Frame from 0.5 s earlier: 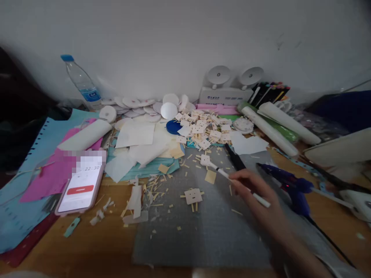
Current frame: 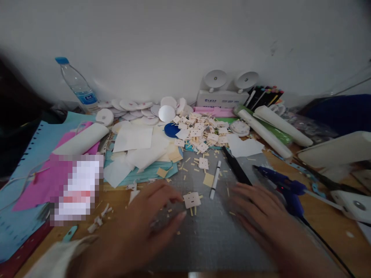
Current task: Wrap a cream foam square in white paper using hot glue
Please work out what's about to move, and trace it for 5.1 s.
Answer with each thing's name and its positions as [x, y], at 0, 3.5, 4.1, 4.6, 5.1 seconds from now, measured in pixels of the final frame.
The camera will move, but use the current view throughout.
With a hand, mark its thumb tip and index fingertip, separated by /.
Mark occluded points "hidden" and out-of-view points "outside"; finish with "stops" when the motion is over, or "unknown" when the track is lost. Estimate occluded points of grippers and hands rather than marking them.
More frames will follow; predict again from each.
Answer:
cream foam figure with face: [192, 200] [193, 184] [184, 196] [180, 193] [182, 191]
cream foam figure with face: [203, 164] hidden [203, 180] [192, 195] [189, 195]
left hand: [182, 217]/[186, 206] [165, 188]/[168, 180] [183, 201]/[176, 194] stops
right hand: [242, 214]/[230, 202] [196, 188]/[195, 184] [204, 175]/[207, 183] [195, 187]/[200, 195] [191, 188]/[197, 196]

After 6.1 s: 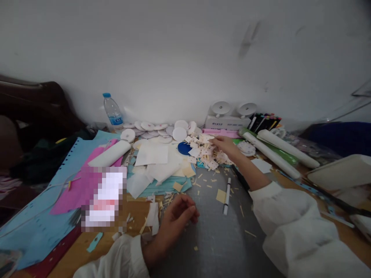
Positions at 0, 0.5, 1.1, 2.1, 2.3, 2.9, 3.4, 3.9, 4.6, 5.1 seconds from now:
white marker pen: [227, 196] [227, 196] [227, 196] [227, 196] [227, 196] [227, 196] [227, 196] [227, 196] [232, 192] [233, 179]
bunch of white paper sheets: [153, 159] [153, 159] [153, 159] [153, 159] [153, 159] [153, 159] [153, 159] [153, 159] [154, 159] [163, 152]
handful of foam figures: [210, 154] [207, 151] [201, 141] [207, 147] stops
left hand: [197, 205]/[193, 207] [195, 204]/[192, 206] [203, 215]/[199, 216] [200, 212]/[197, 214] [199, 212]/[197, 215] [197, 211]/[196, 213] [197, 212]/[196, 213] [179, 216]/[184, 215] [165, 180]/[168, 176] [153, 159]/[151, 156]
right hand: [208, 140]/[209, 140] [206, 160]/[209, 141] [206, 144]/[207, 139] [218, 167]/[209, 163] [224, 174]/[223, 168] [224, 161]/[219, 159] [217, 156]/[209, 141] [239, 242]/[222, 233] [241, 216]/[235, 204] [229, 202]/[224, 192]

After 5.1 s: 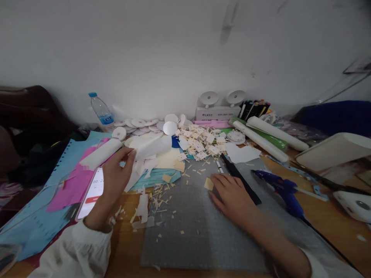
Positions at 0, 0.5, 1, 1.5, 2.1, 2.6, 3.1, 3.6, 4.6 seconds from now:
cream foam square: [209, 184] [209, 184] [209, 184] [209, 184] [206, 183] [208, 185] [209, 191] [208, 192] [193, 203]
torn white paper sheet: [242, 154] [250, 153] [225, 170] [167, 211] [177, 227] [194, 208] [187, 205] [187, 202] [192, 209]
bunch of white paper sheets: [151, 148] [146, 143] [140, 157] stops
left hand: [136, 154]/[136, 151] [129, 144]/[132, 145] unknown
right hand: [214, 189]/[210, 180] [224, 153]/[229, 151] [230, 146]/[234, 148] [180, 245]/[172, 237] [210, 185]/[206, 183] [207, 188]/[205, 181] [207, 192]/[203, 182] [211, 192]/[208, 189] [191, 197]/[196, 199]

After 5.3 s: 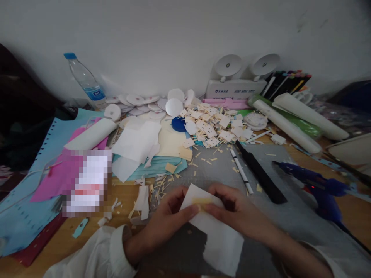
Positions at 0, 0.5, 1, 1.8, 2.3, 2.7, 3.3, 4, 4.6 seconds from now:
cream foam square: [202, 203] [205, 209] [205, 209] [204, 208] [205, 194] [212, 184] [199, 197] [206, 199] [211, 211]
torn white paper sheet: [216, 228] [221, 233] [225, 233] [217, 223] [218, 215] [217, 211] [212, 219] [222, 223] [230, 229]
left hand: [201, 207]/[198, 203] [201, 205]/[196, 207] [203, 208]/[199, 207] [203, 207]/[197, 202] [201, 205]/[198, 191] [198, 205]/[197, 189] [194, 204]/[196, 187] [202, 197]/[203, 190] [207, 210]/[202, 199]
right hand: [203, 206]/[209, 208] [207, 207]/[214, 209] [207, 205]/[214, 208] [207, 203]/[212, 202] [209, 187]/[213, 194] [220, 184]/[218, 185] [209, 207]/[198, 203] [210, 196]/[206, 193] [211, 206]/[212, 206]

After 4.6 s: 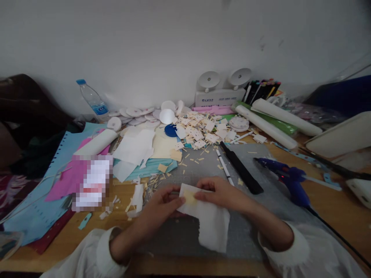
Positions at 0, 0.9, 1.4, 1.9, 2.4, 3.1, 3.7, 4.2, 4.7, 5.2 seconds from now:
cream foam square: [190, 198] [217, 170] [216, 156] [194, 191] stops
torn white paper sheet: [208, 215] [233, 187] [235, 183] [218, 208] stops
left hand: [187, 198]/[186, 192] [166, 217]/[176, 197] [164, 233]/[179, 209] [157, 232]/[173, 215] [149, 205]/[155, 201] [151, 200]/[154, 195] [151, 199]/[154, 200] [143, 193]/[151, 190] [147, 201]/[156, 200] [150, 192]/[161, 188]
right hand: [193, 196]/[196, 198] [218, 169]/[215, 168] [217, 160]/[223, 168] [198, 187]/[200, 190] stops

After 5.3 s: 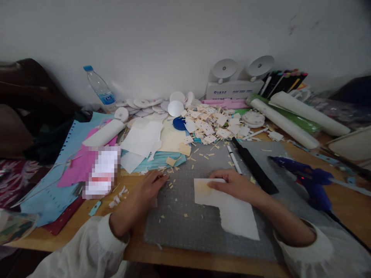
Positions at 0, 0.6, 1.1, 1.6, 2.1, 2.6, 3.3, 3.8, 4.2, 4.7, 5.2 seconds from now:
bunch of cream foam scraps: [164, 177] [160, 176] [162, 176] [164, 180] [164, 179] [165, 179] [157, 176] [93, 159] hidden hidden hidden
white paper offcuts: [145, 190] [145, 190] [145, 190] [145, 190] [145, 190] [145, 190] [145, 190] [145, 190] [141, 187] [136, 184] [137, 184]
left hand: [158, 183]/[170, 181] [139, 165]/[143, 162] [159, 174]/[163, 174] [160, 180]/[164, 182] [157, 184]/[164, 186] [158, 183]/[162, 183] [155, 176]/[158, 178] [97, 162]/[96, 156] [152, 204]/[157, 182] [132, 188]/[141, 182] [132, 179]/[138, 171]

